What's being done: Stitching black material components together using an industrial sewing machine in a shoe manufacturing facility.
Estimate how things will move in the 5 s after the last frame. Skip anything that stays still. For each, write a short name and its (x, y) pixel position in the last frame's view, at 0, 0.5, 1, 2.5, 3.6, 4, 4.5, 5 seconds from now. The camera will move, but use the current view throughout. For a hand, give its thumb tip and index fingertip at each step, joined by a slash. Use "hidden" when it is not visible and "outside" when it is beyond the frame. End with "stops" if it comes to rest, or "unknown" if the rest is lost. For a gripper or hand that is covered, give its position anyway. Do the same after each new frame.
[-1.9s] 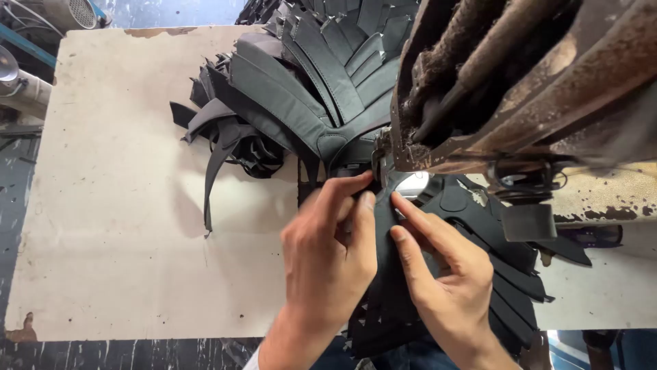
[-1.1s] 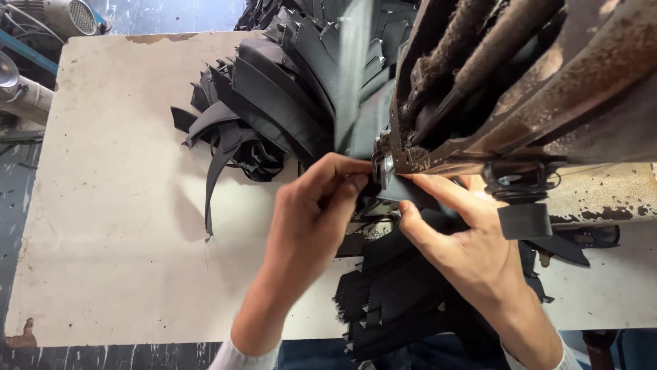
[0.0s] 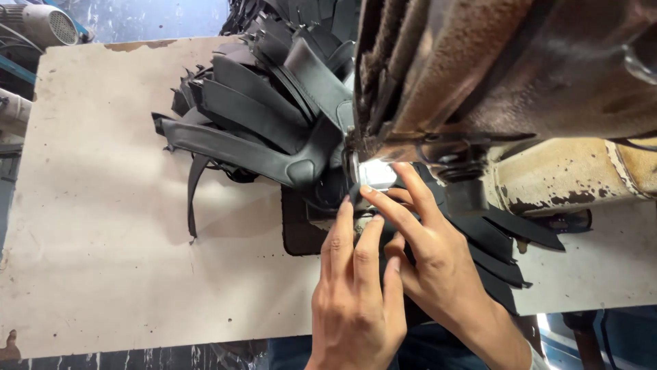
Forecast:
stack of black sandal straps: (477, 247) (453, 254) (482, 235) (476, 281) (493, 277) (485, 266) stops
black Y-shaped sandal strap: hidden hidden hidden hidden outside (506, 321) (411, 317) (377, 278)
left hand: (396, 263)/(377, 218) (417, 260)/(407, 216) (443, 254)/(442, 223) (441, 336)/(446, 243) outside/(518, 351) (505, 362)/(521, 296) (399, 256)/(391, 203) (365, 204)/(360, 162)
right hand: (395, 247)/(365, 192) (490, 259)/(487, 191) (514, 250)/(526, 204) (478, 332)/(485, 236) (495, 298)/(495, 251) (506, 355)/(503, 284) (397, 345)/(414, 294) (375, 310)/(386, 257)

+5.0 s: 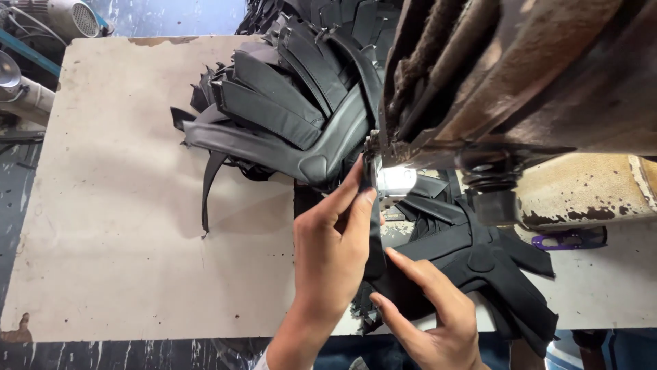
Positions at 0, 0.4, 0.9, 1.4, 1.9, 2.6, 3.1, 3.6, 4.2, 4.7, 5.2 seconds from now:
black Y-shaped sandal strap: (380, 272) (378, 248) (368, 219) (369, 194) (375, 189) (356, 199) (372, 194) (353, 160) (336, 140) (317, 146) (317, 146)
black Y-shaped sandal strap: (480, 260) (480, 260) hidden hidden hidden hidden hidden hidden hidden (485, 250) (422, 306)
left hand: (371, 198)/(369, 156) (369, 234)/(357, 193) (358, 225)/(358, 195) (351, 192)/(358, 167) (347, 180)/(359, 168) (335, 181)/(337, 172) (352, 188)/(362, 177) (359, 215)/(356, 183) (385, 246)/(362, 200) (405, 266)/(385, 217) (408, 265)/(412, 252)
right hand: (376, 304)/(389, 253) (382, 296)/(391, 238) (381, 282)/(396, 222) (366, 252)/(386, 198) (378, 231)/(388, 181) (374, 251)/(375, 210) (387, 239)/(394, 193) (409, 216)/(400, 188) (429, 271)/(439, 210) (497, 291)/(504, 253) (419, 338)/(441, 289)

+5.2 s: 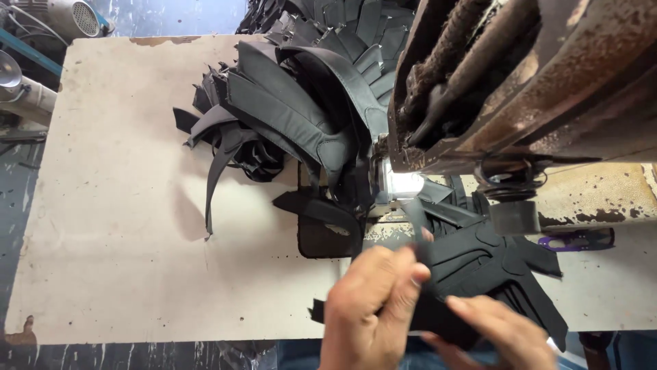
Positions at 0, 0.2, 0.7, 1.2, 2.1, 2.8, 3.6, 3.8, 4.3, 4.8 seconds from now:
black Y-shaped sandal strap: (433, 313) (413, 317) (394, 276) (381, 233) (386, 190) (385, 204) (386, 187) (384, 176) (365, 133) (354, 148)
left hand: (423, 275)/(427, 260) (391, 253)/(381, 198) (380, 217)/(378, 170) (369, 240)/(365, 207) (360, 176)/(376, 161) (372, 203)/(370, 183) (361, 176)/(375, 166) (359, 182)/(376, 171) (371, 204)/(373, 180) (387, 209)/(372, 178)
right hand: (429, 346)/(453, 297) (398, 348)/(421, 295) (387, 316)/(401, 263) (389, 291)/(404, 233) (385, 228)/(400, 180) (392, 245)/(394, 199) (399, 224)/(405, 178) (407, 211)/(408, 167) (446, 224)/(459, 190) (510, 305)/(525, 259)

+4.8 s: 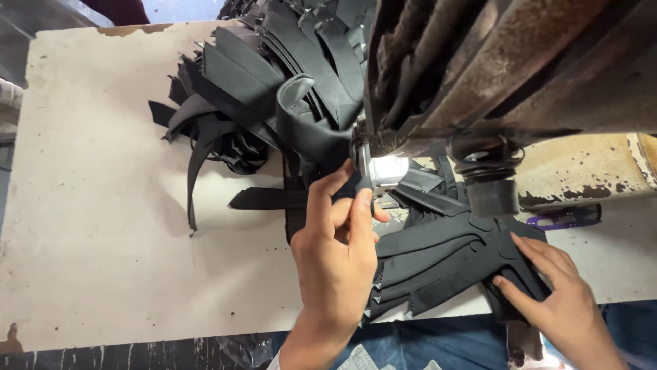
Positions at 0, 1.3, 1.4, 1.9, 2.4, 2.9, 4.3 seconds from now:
black Y-shaped sandal strap: (328, 139) (310, 140) (310, 140) (310, 140) hidden hidden hidden
black Y-shaped sandal strap: (505, 247) (374, 286) (373, 273) (360, 212) (358, 172) (348, 167) (349, 156)
left hand: (367, 200)/(349, 169) (361, 195)/(351, 149) (363, 205)/(353, 156) (350, 213)/(348, 186) (341, 171)/(350, 150) (334, 172)/(342, 156) (339, 189)/(351, 161)
right hand: (500, 289)/(513, 242) (369, 306)/(383, 254) (371, 304)/(383, 251) (375, 272)/(388, 208) (365, 227)/(377, 173) (375, 195)/(376, 153) (392, 184)/(394, 160)

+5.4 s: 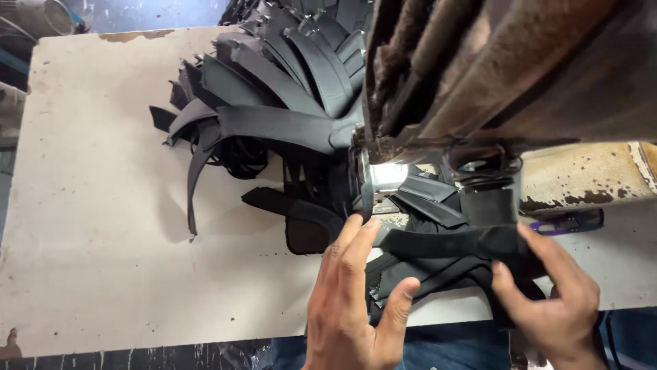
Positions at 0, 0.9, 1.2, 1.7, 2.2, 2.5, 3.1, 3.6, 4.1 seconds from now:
black Y-shaped sandal strap: (344, 134) (314, 116) stops
black Y-shaped sandal strap: (500, 245) (369, 290) (364, 263) (350, 206) (355, 183) (352, 184) (343, 196) (350, 188) (350, 164)
left hand: (416, 283)/(374, 226) (359, 223)/(350, 171) (356, 219)/(345, 169) (339, 208)/(341, 177) (334, 176)/(349, 151) (330, 178)/(345, 160) (329, 180)/(329, 167) (334, 171)/(345, 162) (350, 199)/(342, 165)
right hand: (501, 271)/(522, 226) (376, 319)/(382, 268) (374, 303)/(380, 244) (369, 262)/(378, 199) (361, 236)/(375, 183) (370, 220)/(374, 173) (370, 243)/(368, 198) (369, 233)/(374, 179) (399, 177)/(396, 170)

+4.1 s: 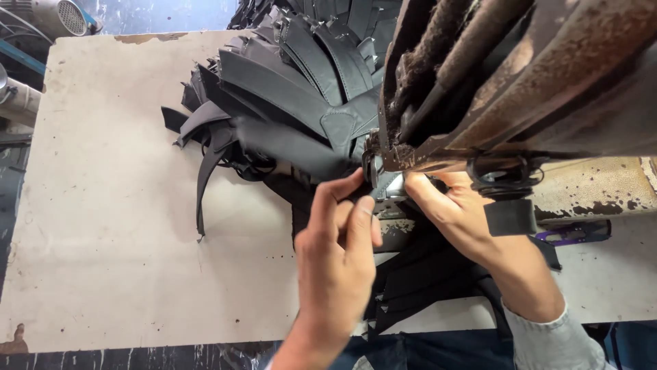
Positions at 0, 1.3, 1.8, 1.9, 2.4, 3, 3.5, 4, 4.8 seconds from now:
black Y-shaped sandal strap: (372, 173) (356, 97) (356, 97) (356, 97) (356, 97) (356, 97) (356, 97) (356, 97) hidden
black Y-shaped sandal strap: hidden (410, 309) (379, 277) (379, 266) (375, 224) (370, 190) (374, 183) (366, 198) (368, 165)
left hand: (368, 207)/(361, 173) (408, 260)/(405, 225) (368, 217)/(363, 173) (368, 223)/(362, 181) (363, 224)/(365, 188) (350, 180)/(365, 148) (357, 186)/(364, 169) (344, 177)/(343, 150) (360, 199)/(364, 173)
right hand: (414, 185)/(410, 177) (406, 329)/(418, 283) (386, 311)/(393, 259) (385, 306)/(395, 253) (385, 273)/(396, 216) (374, 238)/(390, 187) (400, 204)/(400, 171) (384, 238)/(378, 203) (410, 193)/(410, 175)

